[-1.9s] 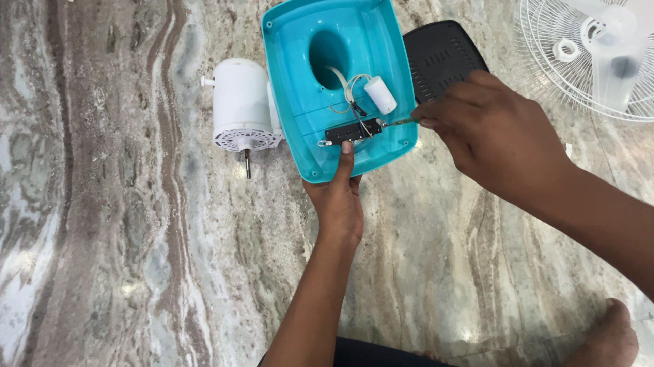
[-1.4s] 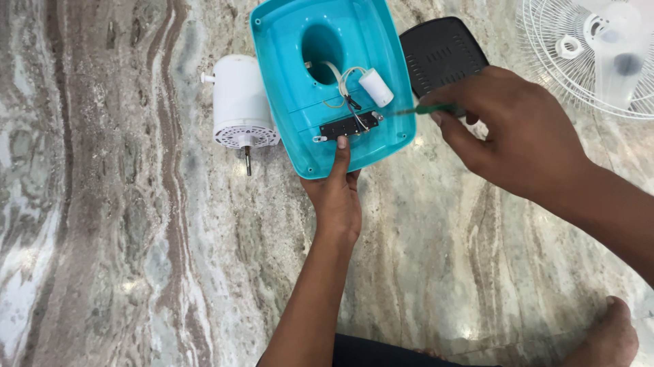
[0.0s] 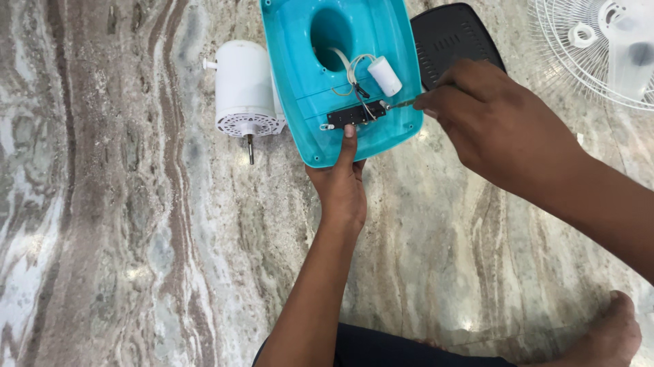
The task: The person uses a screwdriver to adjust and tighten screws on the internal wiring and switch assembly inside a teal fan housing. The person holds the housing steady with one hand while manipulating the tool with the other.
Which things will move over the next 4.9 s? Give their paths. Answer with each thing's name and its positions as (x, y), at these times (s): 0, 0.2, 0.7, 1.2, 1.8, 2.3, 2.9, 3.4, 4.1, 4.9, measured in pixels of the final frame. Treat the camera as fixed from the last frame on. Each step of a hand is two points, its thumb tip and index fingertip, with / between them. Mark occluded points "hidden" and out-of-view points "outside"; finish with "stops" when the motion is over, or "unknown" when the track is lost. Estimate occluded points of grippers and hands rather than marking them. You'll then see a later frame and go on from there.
green-handled screwdriver: (409, 103) (412, 104) (412, 102) (409, 102) (394, 105) (405, 104) (405, 103) (404, 104) (410, 99) (428, 90)
right hand: (442, 116)/(422, 103) (438, 113)/(423, 98) (439, 114)/(425, 102) (447, 113)/(423, 98) (426, 123)/(405, 99) (437, 115)/(414, 100) (433, 118)/(410, 93) (428, 119)/(416, 104) (434, 118)/(412, 94) (435, 99)/(428, 68)

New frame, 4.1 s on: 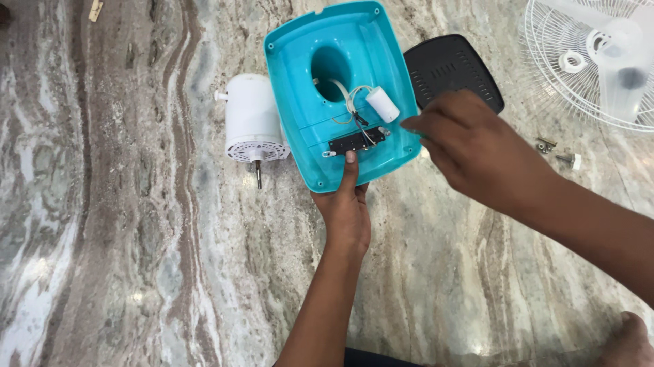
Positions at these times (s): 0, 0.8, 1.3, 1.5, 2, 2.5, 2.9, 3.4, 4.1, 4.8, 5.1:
green-handled screwdriver: (405, 128) (421, 121) (414, 124) (411, 126) (406, 126) (404, 128) (402, 128) (413, 132) (409, 126) stops
right hand: (428, 145)/(407, 125) (428, 128)/(420, 102) (424, 128)/(417, 104) (425, 130)/(411, 110) (427, 136)/(415, 117) (442, 134)/(414, 121) (431, 136)/(411, 120) (425, 140)/(414, 123) (426, 129)/(423, 117) (424, 132)/(421, 119) (425, 130)/(417, 118)

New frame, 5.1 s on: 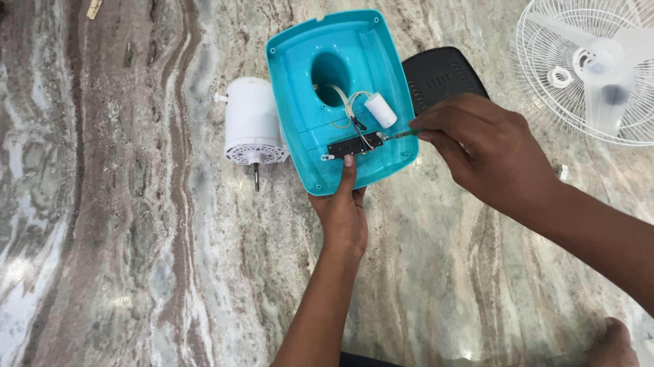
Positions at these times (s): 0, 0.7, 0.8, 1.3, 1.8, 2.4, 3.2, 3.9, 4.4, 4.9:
green-handled screwdriver: (406, 134) (403, 136) (398, 137) (394, 139) (398, 140) (391, 136) (400, 137) (401, 137) (417, 134) (403, 153)
right hand: (424, 136)/(417, 125) (429, 139)/(414, 128) (432, 143)/(408, 135) (432, 148)/(404, 135) (443, 153)/(409, 124) (421, 148)/(396, 135) (423, 148)/(397, 125) (427, 146)/(405, 129) (426, 133)/(416, 120) (398, 160)/(399, 139)

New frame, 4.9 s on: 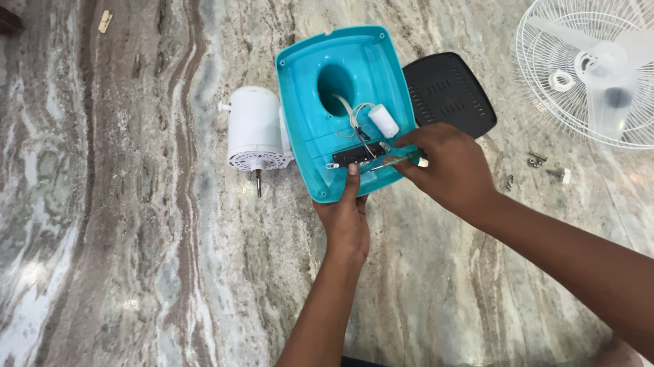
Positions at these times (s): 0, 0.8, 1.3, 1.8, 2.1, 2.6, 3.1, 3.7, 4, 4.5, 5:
teal fan base housing: (346, 112) (345, 113) (356, 119) (355, 122) (353, 120) (344, 114) (348, 114) (349, 118) (359, 122) (358, 127) (400, 143)
green-handled screwdriver: (403, 159) (508, 117) (512, 151) (501, 154) (512, 139) (382, 161) (368, 167) (375, 152) (361, 96) (376, 108) (468, 143)
black push-button switch assembly: (359, 154) (359, 154) (366, 159) (365, 162) (364, 159) (363, 155) (358, 158) (362, 145) (353, 90) (345, 134) (398, 146)
white cylindrical capacitor: (383, 121) (384, 120) (392, 128) (392, 131) (390, 128) (382, 118) (382, 112) (386, 120) (388, 124) (391, 130) (425, 163)
left hand: (355, 169)/(328, 153) (354, 169)/(324, 156) (361, 174)/(330, 159) (359, 177)/(328, 163) (358, 176)/(327, 163) (355, 173)/(329, 159) (359, 177)/(338, 158) (363, 181)/(333, 162) (372, 185)/(339, 168) (372, 188)/(342, 166) (387, 198)/(365, 177)
right hand: (397, 166)/(399, 146) (482, 119)/(484, 120) (498, 162)/(499, 159) (488, 164)/(489, 157) (494, 142)/(495, 144) (389, 167)/(376, 143) (376, 172)/(367, 150) (377, 161)/(369, 133) (365, 105)/(361, 78) (375, 117)/(360, 96) (449, 141)/(439, 145)

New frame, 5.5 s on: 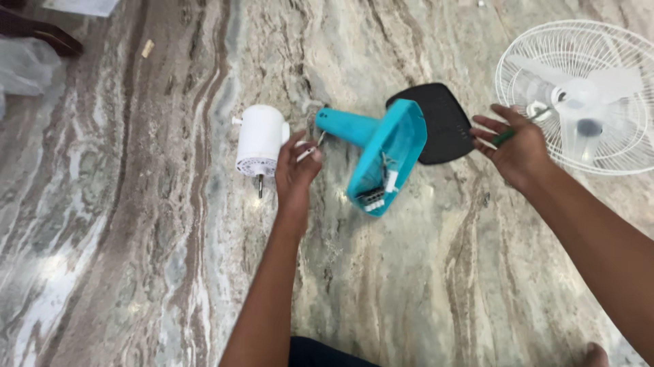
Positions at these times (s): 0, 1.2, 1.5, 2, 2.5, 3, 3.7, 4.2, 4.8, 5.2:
teal fan base housing: (383, 151) (382, 127) (373, 126) (351, 119) (342, 129) (337, 124) stops
green-handled screwdriver: (513, 131) (431, 165) (427, 182) (440, 112) (391, 97) (352, 162) (361, 137) (359, 142) (361, 142) (374, 109)
black push-button switch assembly: (372, 198) (381, 155) (375, 150) (369, 135) (363, 161) (350, 164) (355, 149) (358, 154) stops
white cylindrical capacitor: (390, 180) (392, 149) (386, 144) (373, 104) (368, 124) (368, 121) (360, 112) (361, 114) stops
left hand: (319, 155)/(304, 132) (386, 115)/(365, 90) (360, 133)/(350, 133) (328, 151)/(332, 148) (315, 168)/(328, 163) (317, 164)/(328, 156) (315, 161)/(326, 154) (313, 162)/(327, 156) (316, 159)/(321, 154) (308, 163)/(320, 158)
right hand: (509, 112)/(488, 109) (422, 165)/(413, 170) (419, 187)/(412, 190) (418, 113)/(417, 133) (383, 112)/(382, 107) (366, 171)/(349, 148) (364, 153)/(345, 136) (367, 159)/(349, 143) (365, 154)/(350, 136) (367, 129)/(367, 106)

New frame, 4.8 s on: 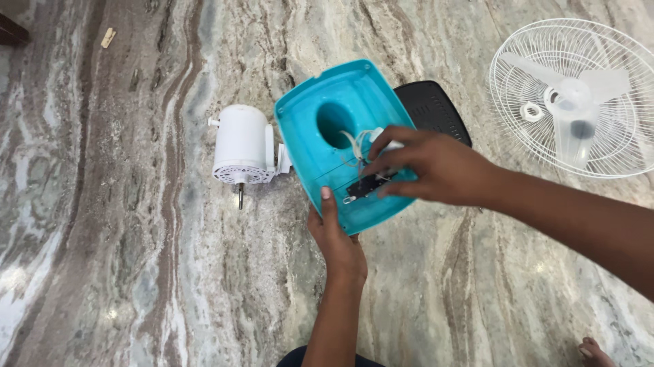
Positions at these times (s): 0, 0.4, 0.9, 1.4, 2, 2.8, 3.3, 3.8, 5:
teal fan base housing: (346, 146) (349, 147) (356, 150) (358, 151) (354, 151) (357, 150) (359, 152) stops
green-handled screwdriver: (382, 178) (400, 135) (388, 127) (388, 123) (375, 190) (373, 206) (374, 204) (383, 185) (413, 141)
black push-button switch assembly: (369, 185) (368, 183) (371, 185) (371, 187) (363, 191) (363, 196) (365, 196) (369, 191) (372, 191)
white cylindrical capacitor: (382, 139) (383, 144) (383, 138) (374, 122) (344, 146) stops
left hand: (323, 191)/(327, 178) (312, 194)/(326, 182) (317, 194)/(331, 182) (329, 191)/(334, 186) (324, 194)/(333, 184) (333, 194)/(339, 190) (331, 195)/(341, 187) (350, 200)/(340, 192) (350, 201)/(338, 191)
right hand: (385, 193)/(368, 170) (389, 159)/(390, 129) (390, 139)/(391, 127) (394, 128)/(397, 122) (379, 195)/(370, 178) (382, 206)/(365, 188) (383, 207)/(364, 189) (374, 196)/(367, 176) (400, 165)/(397, 158)

